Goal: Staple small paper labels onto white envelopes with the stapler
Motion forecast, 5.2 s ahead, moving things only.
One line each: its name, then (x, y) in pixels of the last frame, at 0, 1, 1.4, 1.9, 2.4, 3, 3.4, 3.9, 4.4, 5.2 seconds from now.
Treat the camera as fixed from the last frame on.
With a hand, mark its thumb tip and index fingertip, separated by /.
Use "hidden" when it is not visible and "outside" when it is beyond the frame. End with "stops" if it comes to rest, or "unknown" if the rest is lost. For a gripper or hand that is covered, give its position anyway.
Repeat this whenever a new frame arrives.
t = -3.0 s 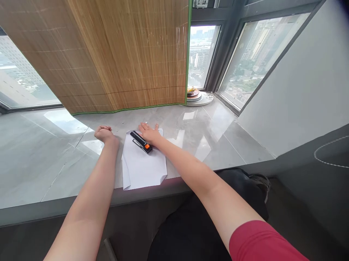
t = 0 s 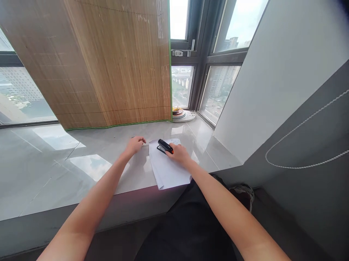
black stapler with orange button: (165, 147) (171, 152) (171, 152) (171, 152) (170, 152) (167, 143) (165, 145) (168, 151) (169, 155) (169, 155)
strip of staples: hidden hidden hidden hidden hidden hidden hidden (150, 140) (156, 138) (165, 136)
left hand: (141, 144)/(143, 144) (154, 143)/(155, 140) (151, 139)/(153, 140) (149, 140)/(150, 140) (150, 139)/(149, 139) (154, 133)/(163, 140) (156, 137)/(160, 140) (153, 137)/(153, 133) (162, 143)/(163, 137) (154, 134)/(157, 136)
right hand: (167, 151)/(169, 151) (179, 148)/(175, 146) (184, 147)/(181, 149) (184, 148)/(186, 153) (176, 148)/(175, 144) (175, 145)/(168, 143) (171, 147)/(163, 147) (170, 156)/(171, 150) (169, 145)/(168, 144) (167, 135)/(165, 135)

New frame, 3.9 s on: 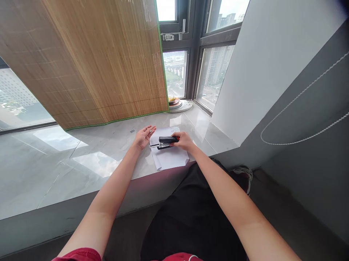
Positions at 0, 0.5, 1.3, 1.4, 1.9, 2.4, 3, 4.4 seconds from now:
strip of staples: (149, 132) (154, 130) (163, 127) (173, 123) (186, 123) hidden hidden hidden
strip of staples: (132, 130) (132, 130) (132, 130) (133, 131) (135, 132) (138, 134) (151, 128) (159, 139)
left hand: (151, 129)/(151, 126) (160, 133)/(160, 128) (152, 125)/(155, 128) (143, 124)/(146, 128) (137, 135)/(140, 133) (137, 134)/(139, 133) (153, 127)/(154, 127) (161, 141)/(162, 142)
right hand: (170, 145)/(170, 140) (167, 135)/(166, 134) (165, 126)/(163, 126) (175, 122)/(174, 123) (187, 123)/(186, 122) (180, 122)/(179, 124) (167, 139)/(164, 136) (170, 139)/(166, 135)

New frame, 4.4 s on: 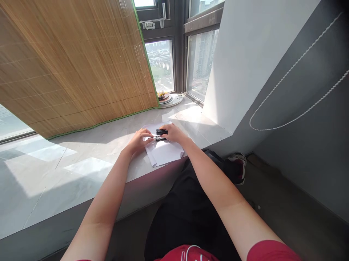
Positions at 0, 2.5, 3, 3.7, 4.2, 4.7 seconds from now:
black stapler with orange button: (162, 134) hidden (178, 126) (172, 130) (170, 131) (170, 133)
white paper sheets: (163, 146) (165, 150) (169, 154) stops
left hand: (154, 139)/(154, 139) (143, 134)/(148, 132) (164, 142)/(167, 136) (168, 145)/(172, 138) stops

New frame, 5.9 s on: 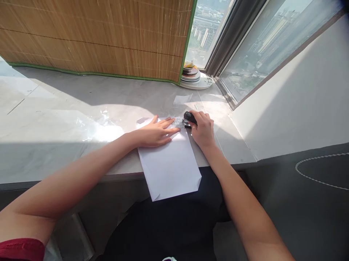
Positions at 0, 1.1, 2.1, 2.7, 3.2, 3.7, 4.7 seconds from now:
black stapler with orange button: (189, 120) (160, 121) (148, 120) (190, 126) (127, 127) stops
white paper sheets: (167, 157) (167, 157) (158, 147) (198, 146) (201, 143) stops
left hand: (171, 139)/(180, 131) (138, 90)/(140, 96) (127, 86)/(123, 95) (130, 90)/(129, 95) (129, 87)/(128, 99) (125, 91)/(119, 103) (98, 110)/(101, 104)
right hand: (193, 123)/(188, 114) (163, 126)/(164, 122) (153, 129)/(150, 124) (190, 132)/(192, 129) (227, 125)/(224, 132) (226, 127)/(223, 132) (189, 113)/(186, 107)

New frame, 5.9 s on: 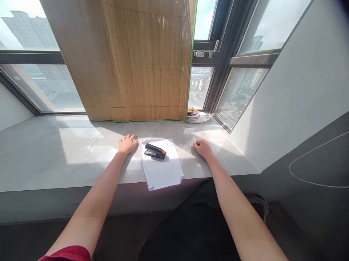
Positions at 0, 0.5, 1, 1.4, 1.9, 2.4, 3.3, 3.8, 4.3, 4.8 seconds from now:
black stapler with orange button: (155, 152) (155, 152) (155, 152) (155, 152) (155, 152) (155, 151) (176, 148) (176, 147) (178, 150) (181, 149)
white paper sheets: (162, 165) (162, 165) (162, 165) (162, 165) (162, 165) (162, 165) (184, 164) stops
left hand: (136, 140)/(137, 138) (136, 140)/(137, 138) (135, 140)/(137, 138) (135, 140)/(137, 138) (136, 140)/(137, 138) (136, 140)/(137, 137) (136, 139)/(137, 137) (159, 149)/(162, 146) (166, 154)/(166, 152) (165, 152)/(165, 152)
right hand: (195, 143)/(199, 148) (192, 145)/(200, 147) (192, 145)/(199, 147) (191, 145)/(198, 148) (191, 145)/(198, 148) (160, 154)/(160, 149) (178, 154)/(178, 148) (178, 153)/(179, 150) (183, 151)/(179, 148) (196, 143)/(191, 148)

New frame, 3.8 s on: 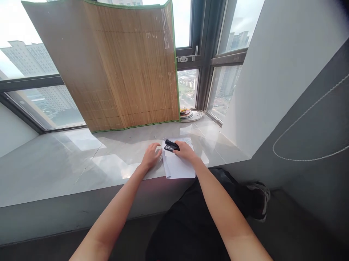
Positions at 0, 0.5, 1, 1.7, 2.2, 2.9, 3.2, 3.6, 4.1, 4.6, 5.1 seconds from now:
black stapler with orange button: (172, 146) (174, 149) (176, 148) (176, 148) (174, 149) (165, 148) (165, 149) (172, 143) (178, 150) (182, 150) (182, 150)
left hand: (156, 150)/(159, 148) (163, 154)/(163, 152) (162, 152)/(162, 152) (152, 143)/(156, 147) (150, 142)/(154, 143) (148, 143)/(155, 145) (149, 145)/(155, 146) (150, 149)/(154, 142) (153, 146)/(153, 142) (157, 151)/(159, 144) (156, 154)/(160, 150)
right hand: (174, 151)/(174, 149) (179, 150)/(175, 147) (188, 140)/(185, 146) (186, 142)/(187, 147) (174, 151)/(172, 145) (164, 151)/(158, 152) (165, 152)/(158, 154) (173, 146)/(170, 141) (180, 152)/(176, 146) (167, 150)/(164, 146) (160, 155)/(157, 153)

